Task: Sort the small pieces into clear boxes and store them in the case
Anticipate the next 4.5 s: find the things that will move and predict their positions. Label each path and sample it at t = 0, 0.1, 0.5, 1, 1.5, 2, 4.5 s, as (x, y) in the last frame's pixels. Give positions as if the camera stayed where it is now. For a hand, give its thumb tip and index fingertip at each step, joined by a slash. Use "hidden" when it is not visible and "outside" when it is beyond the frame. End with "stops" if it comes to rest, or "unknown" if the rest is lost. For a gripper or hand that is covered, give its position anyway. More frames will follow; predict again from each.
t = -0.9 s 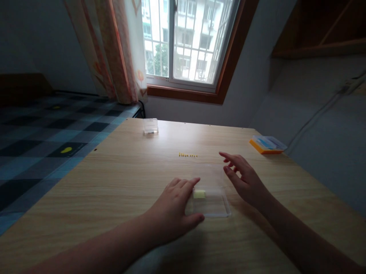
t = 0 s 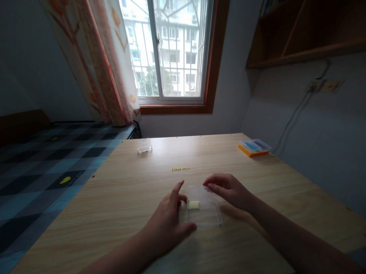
large clear plastic box: (204, 210) (204, 210) (202, 210) (200, 210) (199, 210) (199, 207) (259, 139)
left hand: (189, 226)/(184, 183) (188, 225)/(185, 182) (189, 226)/(190, 191) (191, 224)/(190, 192) (189, 216)/(191, 192) (188, 215)/(189, 190) unknown
right hand: (207, 187)/(203, 188) (207, 194)/(204, 194) (211, 223)/(203, 215) (207, 224)/(200, 214) (207, 225)/(201, 215) (205, 223)/(198, 212) (259, 139)/(262, 136)

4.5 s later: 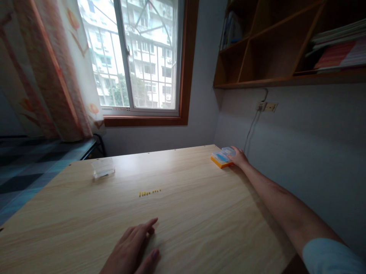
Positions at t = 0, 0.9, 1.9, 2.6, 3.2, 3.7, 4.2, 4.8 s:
right hand: (229, 152)/(231, 149) (232, 173)/(235, 159) (221, 272)/(210, 234) outside outside outside outside outside

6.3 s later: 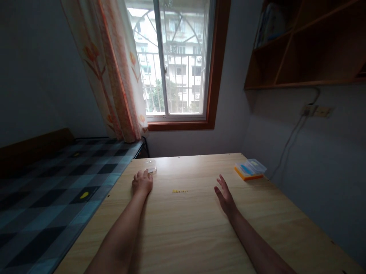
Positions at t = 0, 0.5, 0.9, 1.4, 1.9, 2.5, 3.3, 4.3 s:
small clear plastic box: (150, 167) (150, 167) (150, 167) (150, 167) (150, 167) (150, 167) (150, 173) (195, 208)
left hand: (151, 176)/(147, 171) (151, 176)/(147, 172) (150, 176)/(146, 172) (150, 176)/(146, 172) (150, 176)/(146, 172) (151, 176)/(146, 172) (149, 173)/(146, 172) (192, 217)/(192, 218)
right hand: (216, 187)/(220, 176) (216, 188)/(219, 177) (215, 189)/(219, 177) (214, 187)/(216, 177) (210, 189)/(212, 180) (210, 188)/(210, 180) (213, 184)/(211, 178) (200, 207)/(195, 197)

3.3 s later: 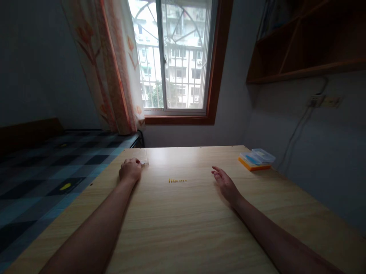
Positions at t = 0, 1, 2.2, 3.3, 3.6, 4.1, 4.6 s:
small clear plastic box: (142, 161) (193, 195) (195, 204) (195, 206) (194, 206) (194, 210) (193, 210)
small yellow piece: (169, 181) (169, 181) hidden hidden (189, 207) (189, 213) (189, 210)
left hand: (142, 161)/(138, 160) (189, 206)/(189, 208) (165, 182)/(167, 180) (185, 209)/(189, 209) (186, 210)/(189, 209) (186, 218)/(190, 197) (189, 219)/(191, 199)
right hand: (214, 172)/(212, 167) (199, 196)/(194, 184) (198, 199)/(193, 187) (198, 202)/(191, 190) (197, 206)/(190, 194) (199, 209)/(191, 200) (197, 214)/(193, 215)

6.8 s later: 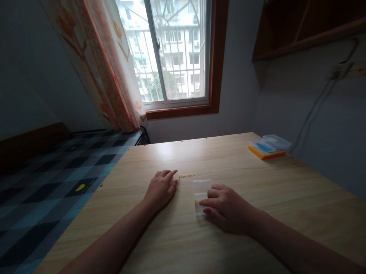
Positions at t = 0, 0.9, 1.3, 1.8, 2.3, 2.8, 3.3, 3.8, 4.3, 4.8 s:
small yellow piece: (180, 177) (179, 180) (178, 181) (196, 196) (196, 200) (196, 203) (197, 200) stops
left hand: (175, 180)/(178, 172) (176, 182)/(178, 179) (177, 182)/(178, 183) (193, 194)/(196, 193) (202, 202)/(204, 201) (199, 210)/(200, 195) stops
right hand: (204, 209)/(205, 213) (218, 193)/(211, 199) (215, 193)/(209, 199) (218, 187)/(212, 193) (212, 196)/(212, 206) (209, 207)/(212, 216) (206, 203)/(205, 209) (204, 204)/(208, 211) stops

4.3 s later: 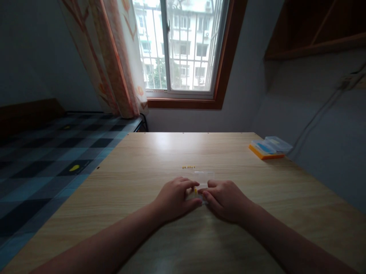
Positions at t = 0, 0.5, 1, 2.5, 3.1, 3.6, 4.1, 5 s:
small yellow piece: (196, 192) (196, 190) (196, 192) (204, 196) (198, 191) stops
right hand: (204, 195)/(205, 202) (203, 193)/(206, 201) (204, 193)/(207, 203) (209, 194)/(217, 206) (205, 193)/(208, 203) stops

